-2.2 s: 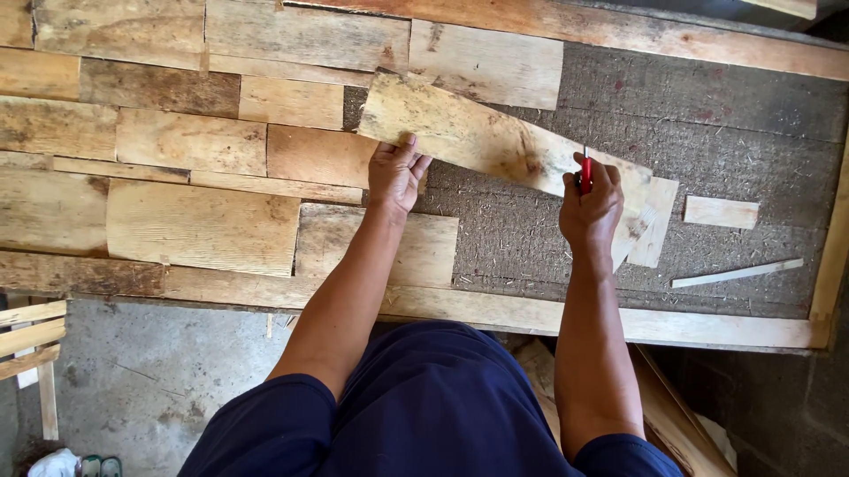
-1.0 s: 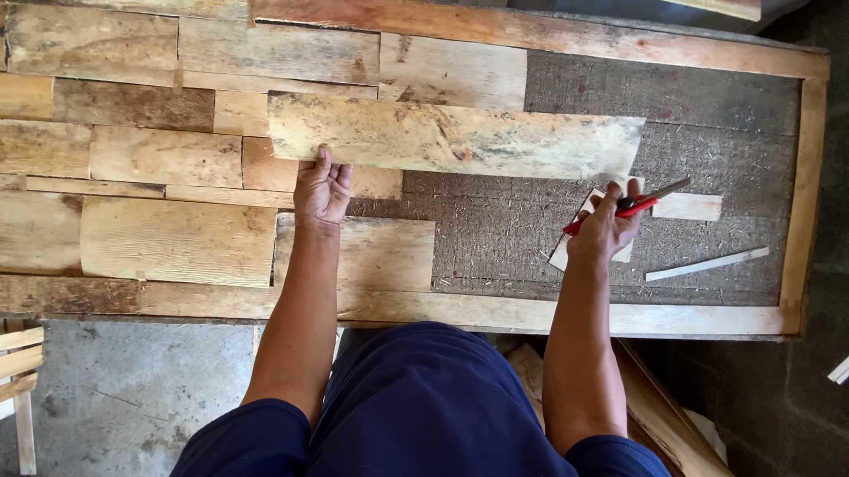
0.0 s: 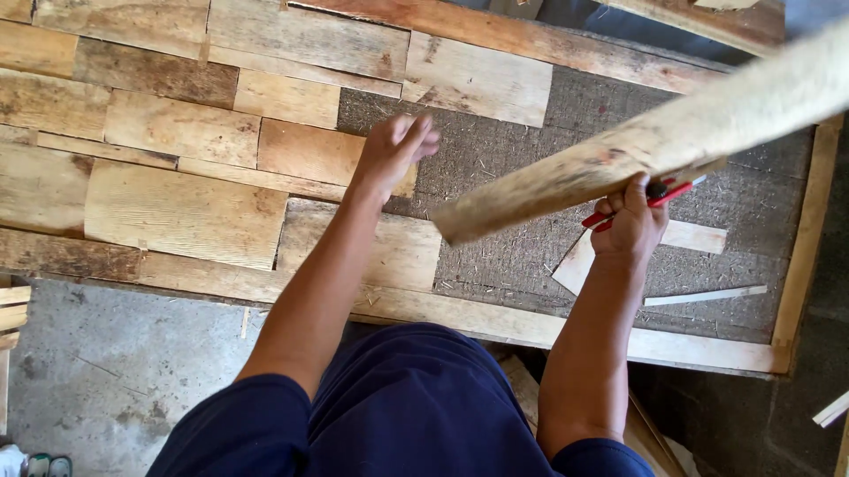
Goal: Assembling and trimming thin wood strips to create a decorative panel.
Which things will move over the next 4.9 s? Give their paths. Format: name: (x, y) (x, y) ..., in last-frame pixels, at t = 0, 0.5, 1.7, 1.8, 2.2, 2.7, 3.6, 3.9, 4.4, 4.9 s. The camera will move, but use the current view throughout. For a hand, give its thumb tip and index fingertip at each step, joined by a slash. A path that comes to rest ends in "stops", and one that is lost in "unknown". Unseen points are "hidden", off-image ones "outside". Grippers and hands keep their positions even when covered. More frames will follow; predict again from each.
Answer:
mottled wood veneer strip: (650, 148) (539, 163) (476, 126) stops
red utility knife: (641, 201) (558, 210) (528, 169) stops
left hand: (426, 117)/(427, 124) (394, 155)/(391, 139) (324, 120)/(330, 102) (327, 120)/(331, 100) (339, 124)/(336, 101) stops
right hand: (633, 171)/(627, 180) (571, 189)/(562, 187) (524, 150)/(514, 157) (523, 150)/(514, 157) (522, 151)/(514, 157) stops

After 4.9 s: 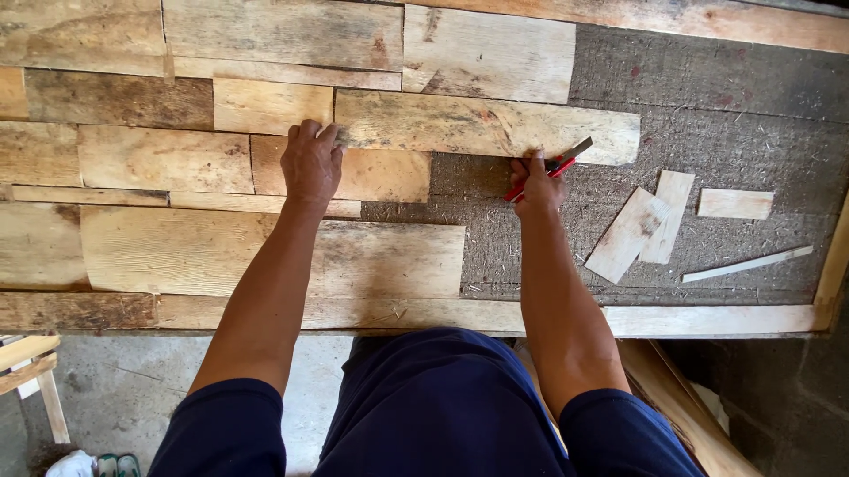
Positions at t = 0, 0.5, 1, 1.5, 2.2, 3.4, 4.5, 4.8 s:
red utility knife: (548, 170) (566, 162) (503, 134) (499, 138) (501, 136) (502, 133) (501, 152) (500, 162)
left hand: (342, 151)/(332, 125) (389, 130)/(384, 117) (477, 147)/(491, 125) (480, 146)/(493, 120) (478, 149)/(494, 116) (474, 148)/(486, 115) (473, 144)/(488, 118) (470, 137)/(490, 117)
right hand: (540, 152)/(536, 157) (550, 164)/(559, 163) (508, 156)/(513, 121) (499, 160)/(512, 124) (506, 158)/(513, 119) (508, 149)/(504, 119) (507, 174)/(505, 141) (509, 181)/(505, 147)

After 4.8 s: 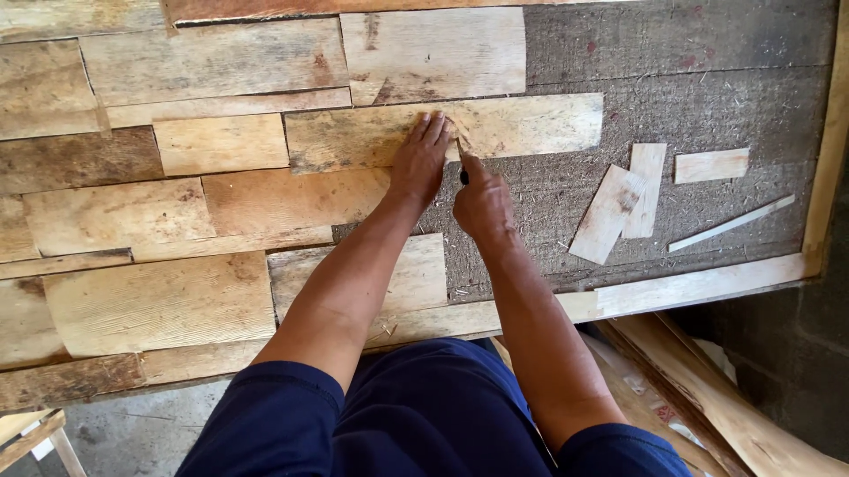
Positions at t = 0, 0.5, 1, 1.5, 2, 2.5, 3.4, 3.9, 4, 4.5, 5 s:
mottled wood veneer strip: (444, 131) (445, 128) (444, 132) (446, 134) (443, 129) (444, 129) (440, 127) (440, 126) (438, 122) (439, 123) (362, 132)
red utility knife: (464, 172) (464, 182) (463, 199) (463, 142) (459, 136) (460, 137) (457, 134) (456, 128) (455, 128) (457, 159) (459, 196)
left hand: (431, 147)/(450, 124) (453, 147)/(447, 114) (438, 145)/(447, 121) (434, 145)/(446, 122) (433, 147)/(447, 116) (431, 147)/(447, 115) (431, 147)/(444, 113) (434, 148)/(440, 113) (432, 154)/(440, 110) (434, 147)/(444, 116) (428, 142)/(441, 111)
right hand: (475, 191)/(467, 155) (474, 201)/(468, 167) (477, 215)/(469, 184) (468, 161)/(472, 127) (464, 156)/(468, 123) (461, 155)/(466, 123) (458, 155)/(463, 119) (466, 141)/(456, 109) (466, 148)/(454, 115) (464, 177)/(454, 145) (470, 214)/(463, 184)

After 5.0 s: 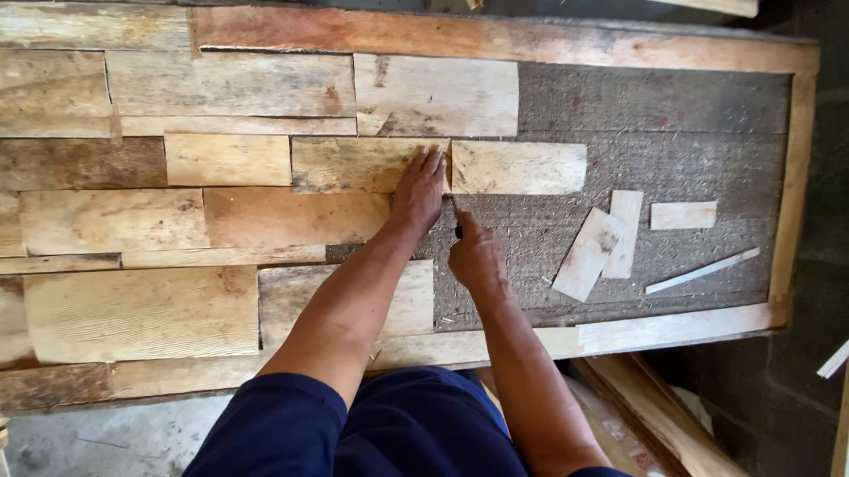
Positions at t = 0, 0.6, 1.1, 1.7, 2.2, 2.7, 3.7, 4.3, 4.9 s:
mottled wood veneer strip: (371, 164) (371, 165) (367, 167) (364, 170) (363, 174) (367, 170) (459, 233) (482, 258) (484, 261)
wood veneer offcut: (519, 168) (519, 168) (514, 171) (591, 195) stops
red utility knife: (459, 228) (588, 207) (601, 178) (679, 234) (502, 187) (471, 175) (593, 194) (594, 226) (594, 226)
left hand: (432, 177)/(445, 151) (432, 179)/(443, 152) (429, 184)/(439, 156) (421, 182)/(431, 162) (337, 167)/(343, 156) (298, 182)/(280, 168) (462, 307)/(453, 281) (472, 298)/(470, 296) (466, 291)/(473, 288)
right hand: (469, 245)/(463, 216) (573, 215)/(586, 212) (581, 182)/(591, 181) (655, 230)/(666, 236) (492, 204)/(497, 204) (448, 188)/(457, 183) (579, 205)/(600, 205) (521, 218)/(540, 199) (458, 213)/(472, 179)

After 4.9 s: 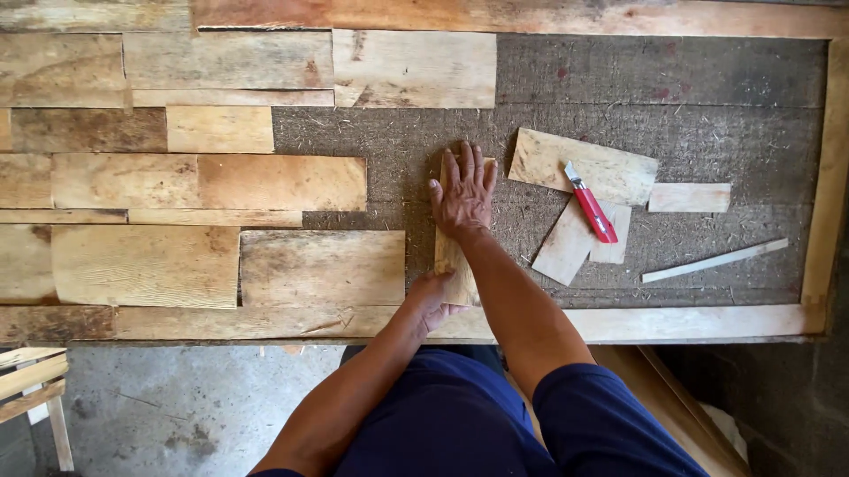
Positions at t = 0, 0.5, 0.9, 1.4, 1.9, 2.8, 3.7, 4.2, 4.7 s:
mottled wood veneer strip: (463, 232) (462, 225) (462, 226) (462, 215) (465, 217) (443, 194) (465, 189) (435, 177) (434, 183)
left hand: (453, 268)/(462, 267) (455, 267)/(465, 266) (457, 268)/(466, 267) (453, 256)/(457, 255) (456, 258)/(462, 256) (450, 248)/(444, 239) (444, 165)/(450, 170) (400, 159)/(412, 160) (396, 169)/(400, 166)
right hand: (430, 177)/(450, 148) (432, 176)/(450, 143) (434, 178)/(450, 143) (441, 145)/(460, 117) (450, 131)/(461, 108) (503, 182)/(501, 183) (504, 215)/(499, 211) (489, 242)/(489, 235) (502, 226)/(494, 226)

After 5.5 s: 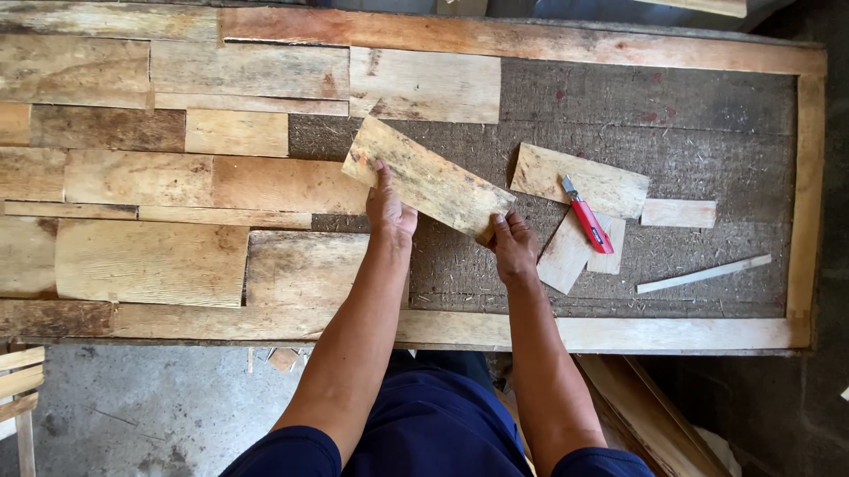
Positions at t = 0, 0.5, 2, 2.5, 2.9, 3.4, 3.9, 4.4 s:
mottled wood veneer strip: (428, 180) (441, 182) (489, 188) (491, 191) (488, 196) (505, 198) (496, 202) (447, 172)
left hand: (380, 160)/(386, 173) (392, 166)/(386, 167) (484, 168)/(473, 136) (484, 168)/(472, 136) (499, 177)/(467, 141) (463, 163)/(442, 136) (423, 159)/(426, 176) (375, 170)/(370, 153)
right hand: (497, 213)/(492, 216) (501, 214)/(503, 202) (537, 201)/(546, 194) (549, 205)/(556, 193) (542, 206)/(562, 192) (572, 204)/(560, 205) (578, 197)/(562, 196) (518, 181)/(515, 168)

